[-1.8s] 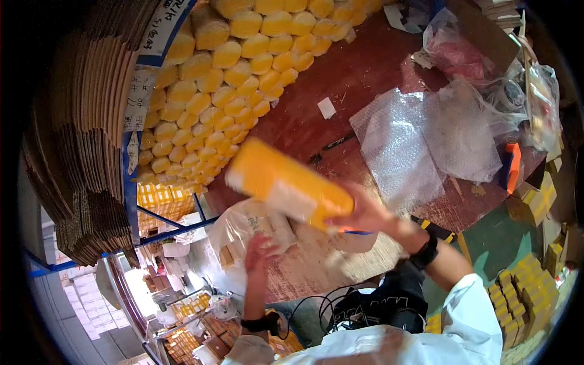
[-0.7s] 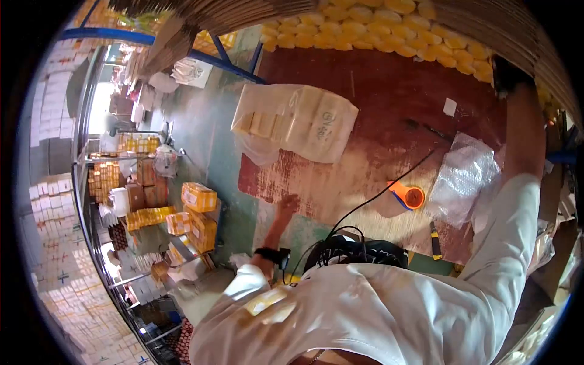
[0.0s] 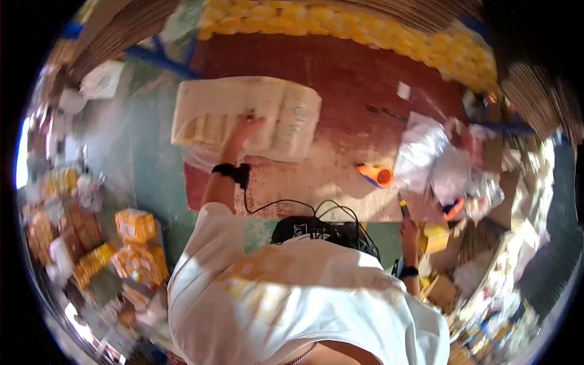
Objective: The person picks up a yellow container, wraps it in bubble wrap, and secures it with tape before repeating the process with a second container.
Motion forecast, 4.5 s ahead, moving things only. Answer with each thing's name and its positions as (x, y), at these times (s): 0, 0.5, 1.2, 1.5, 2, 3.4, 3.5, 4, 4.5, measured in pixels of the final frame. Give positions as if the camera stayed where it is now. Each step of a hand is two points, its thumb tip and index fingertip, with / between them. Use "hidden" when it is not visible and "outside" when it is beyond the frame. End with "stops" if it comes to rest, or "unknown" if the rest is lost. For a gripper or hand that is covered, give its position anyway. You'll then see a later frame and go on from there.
clear cylindrical container with pale yellow contents: hidden hidden (234, 103) (207, 133) (277, 243) (310, 223) (305, 216) (327, 222) (326, 217)
clear bubble wrap pouch: (419, 151) (419, 151) (419, 151) (419, 158) (362, 174) (331, 175) (328, 179) (341, 173) (325, 206)
left hand: (264, 118)/(257, 115) (273, 115)/(268, 114) (228, 125)/(217, 106) (205, 162)/(190, 140) (246, 257)/(277, 218) (319, 225)/(298, 211) (312, 220)/(299, 205) (325, 216)/(332, 212) (329, 216)/(324, 191)
right hand: (408, 221)/(406, 219) (400, 195)/(406, 190) (417, 174)/(418, 175) (427, 160)/(427, 164) (369, 173)/(370, 169) (330, 242)/(330, 231) (330, 249)/(329, 234) (344, 189)/(325, 185) (335, 197)/(321, 200)

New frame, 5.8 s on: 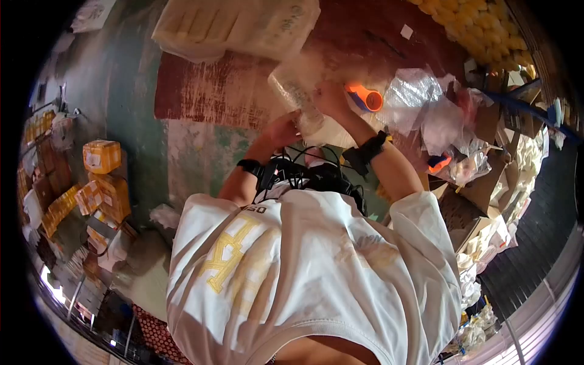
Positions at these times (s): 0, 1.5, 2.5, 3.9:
clear cylindrical container with pale yellow contents: (297, 99) (311, 117) (307, 113) (295, 102)
clear bubble wrap pouch: (299, 95) (311, 115) (307, 113) (295, 102)
orange and blue tape dispenser: (365, 98) (365, 98) (365, 98) (333, 94)
left hand: (297, 111)/(308, 110) (290, 106)/(293, 103) (304, 118)/(293, 126) (317, 105)/(317, 96)
right hand: (316, 92)/(317, 88) (332, 122)/(337, 124) (307, 110)/(314, 104) (329, 87)/(336, 106)

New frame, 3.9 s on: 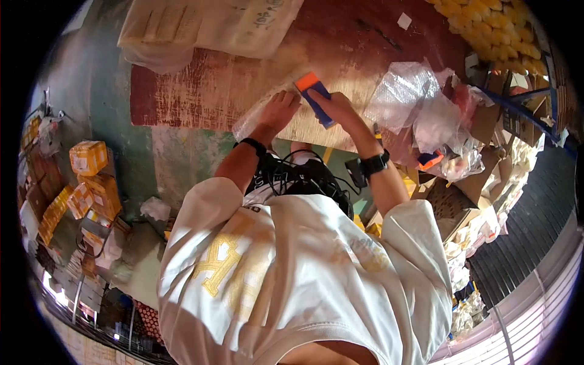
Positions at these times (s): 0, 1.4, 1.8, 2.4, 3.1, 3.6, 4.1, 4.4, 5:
clear cylindrical container with pale yellow contents: (274, 104) (268, 101) (271, 109) (275, 105) (273, 106) (275, 105) (277, 106) (274, 102) (290, 104)
clear bubble wrap pouch: (274, 104) (268, 101) (271, 109) (275, 105) (273, 106) (275, 105) (277, 106) (274, 102) (290, 104)
orange and blue tape dispenser: (316, 99) (309, 92) (311, 97) (308, 98) (309, 104) (310, 106) (303, 104) (308, 107) (309, 117)
left hand: (298, 107)/(298, 97) (293, 91)/(285, 64) (284, 101)/(276, 68) (289, 102)/(280, 69) (288, 107)/(286, 77) (292, 102)/(286, 70) (283, 97)/(280, 65) (283, 95)/(280, 64) (302, 99)/(290, 74)
right hand: (310, 92)/(319, 111) (299, 85)/(311, 99) (303, 92)/(313, 107) (301, 92)/(310, 107) (301, 99)/(309, 116) (303, 99)/(308, 115) (297, 101)/(308, 114) (301, 102)/(309, 117) (305, 106)/(308, 117)

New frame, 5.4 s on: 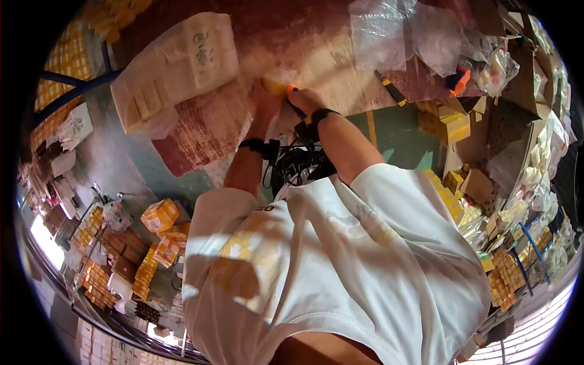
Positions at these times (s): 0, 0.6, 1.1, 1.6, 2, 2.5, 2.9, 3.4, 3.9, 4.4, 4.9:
clear cylindrical container with pale yellow contents: (280, 100) (277, 100) (276, 81) (273, 82) (276, 80) (268, 76) (269, 71) (271, 68) (267, 69) (261, 74) (259, 77)
clear bubble wrap pouch: (280, 100) (277, 100) (276, 81) (273, 82) (276, 80) (268, 76) (269, 71) (271, 68) (267, 69) (261, 74) (259, 77)
orange and blue tape dispenser: (297, 101) (308, 101) (315, 88) (275, 108) (279, 108) stops
left hand: (287, 88)/(264, 78) (280, 94)/(275, 77) (284, 84)/(268, 70) (279, 116)/(270, 111) (279, 105)/(255, 96) (276, 106)/(245, 94) (278, 107)/(249, 93) (281, 112)/(253, 97) (279, 113)/(251, 97) (280, 110)/(246, 99) (278, 112)/(246, 102)
right hand: (290, 94)/(296, 100) (299, 95)/(304, 108) (313, 88)/(315, 95) (262, 104)/(285, 113) (267, 104)/(289, 112) (268, 101)/(294, 101) (269, 102)/(295, 101) (268, 105)/(296, 97) (271, 105)/(297, 99) (268, 107)/(295, 100) (269, 111)/(294, 98)

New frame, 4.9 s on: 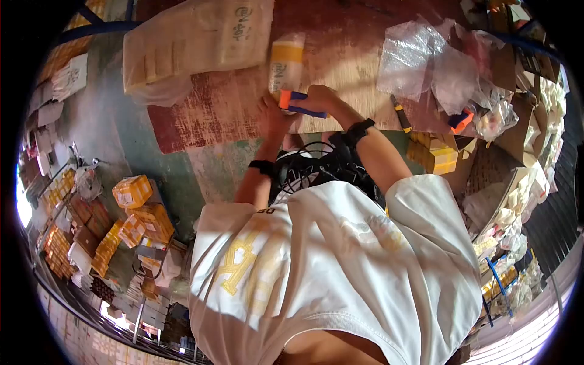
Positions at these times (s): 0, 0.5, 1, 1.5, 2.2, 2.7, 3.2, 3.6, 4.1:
clear cylindrical container with pale yellow contents: (286, 70) (282, 71) (282, 74) (289, 74) (286, 90) (292, 86) (297, 86) (298, 84) (283, 97)
clear bubble wrap pouch: (286, 70) (282, 71) (282, 74) (289, 74) (286, 90) (292, 86) (297, 86) (298, 84) (283, 97)
orange and blue tape dispenser: (301, 103) (296, 104) (297, 107) (313, 110) (370, 74) (374, 78) stops
left hand: (294, 110)/(265, 92) (290, 113)/(259, 90) (288, 116)/(262, 90) (297, 103)/(275, 92) (272, 79)/(296, 76) (270, 86)/(291, 75) (285, 92)/(283, 62) (299, 83)/(315, 63) (265, 95)/(260, 91)
right hand: (289, 107)/(313, 101) (285, 109)/(309, 103) (287, 110)/(309, 106) (305, 110)/(323, 108) (363, 81)/(369, 78) (300, 113)/(302, 94) (294, 118)/(286, 111) (283, 120)/(278, 115) (311, 105)/(300, 96)

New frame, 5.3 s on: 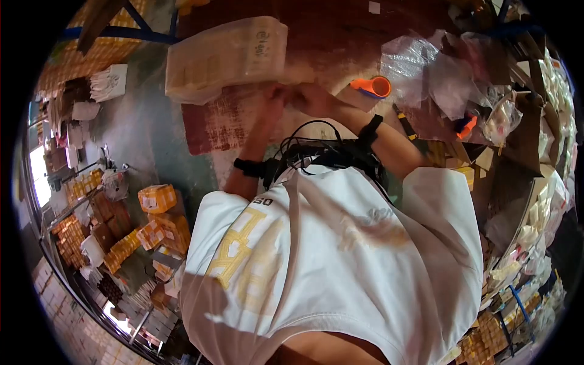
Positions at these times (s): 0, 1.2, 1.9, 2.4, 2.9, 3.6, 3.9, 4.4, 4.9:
clear cylindrical container with pale yellow contents: (290, 93) (291, 90) (299, 82) (289, 90) (293, 90) (284, 85) (279, 83) (281, 81) (262, 89)
clear bubble wrap pouch: (290, 93) (291, 90) (299, 82) (289, 90) (293, 90) (284, 85) (279, 83) (281, 81) (262, 89)
orange and blue tape dispenser: (372, 87) (372, 87) (357, 84) (311, 81) (313, 83) (313, 80) (300, 79) (310, 96) (280, 98)
left hand: (285, 92)/(287, 91) (293, 89)/(284, 80) (306, 84)/(292, 74) (317, 91)/(297, 72) (310, 96)/(290, 76) (289, 89)/(283, 74) (272, 72)/(277, 71) (265, 77)/(263, 74) (256, 90)/(244, 85)
right hand: (291, 106)/(290, 97) (305, 80)/(305, 87) (354, 86)/(362, 85) (302, 82)/(306, 68) (305, 86)/(304, 72) (305, 84)/(302, 66) (297, 80)/(299, 72) (308, 97)/(318, 103) (279, 104)/(295, 97)

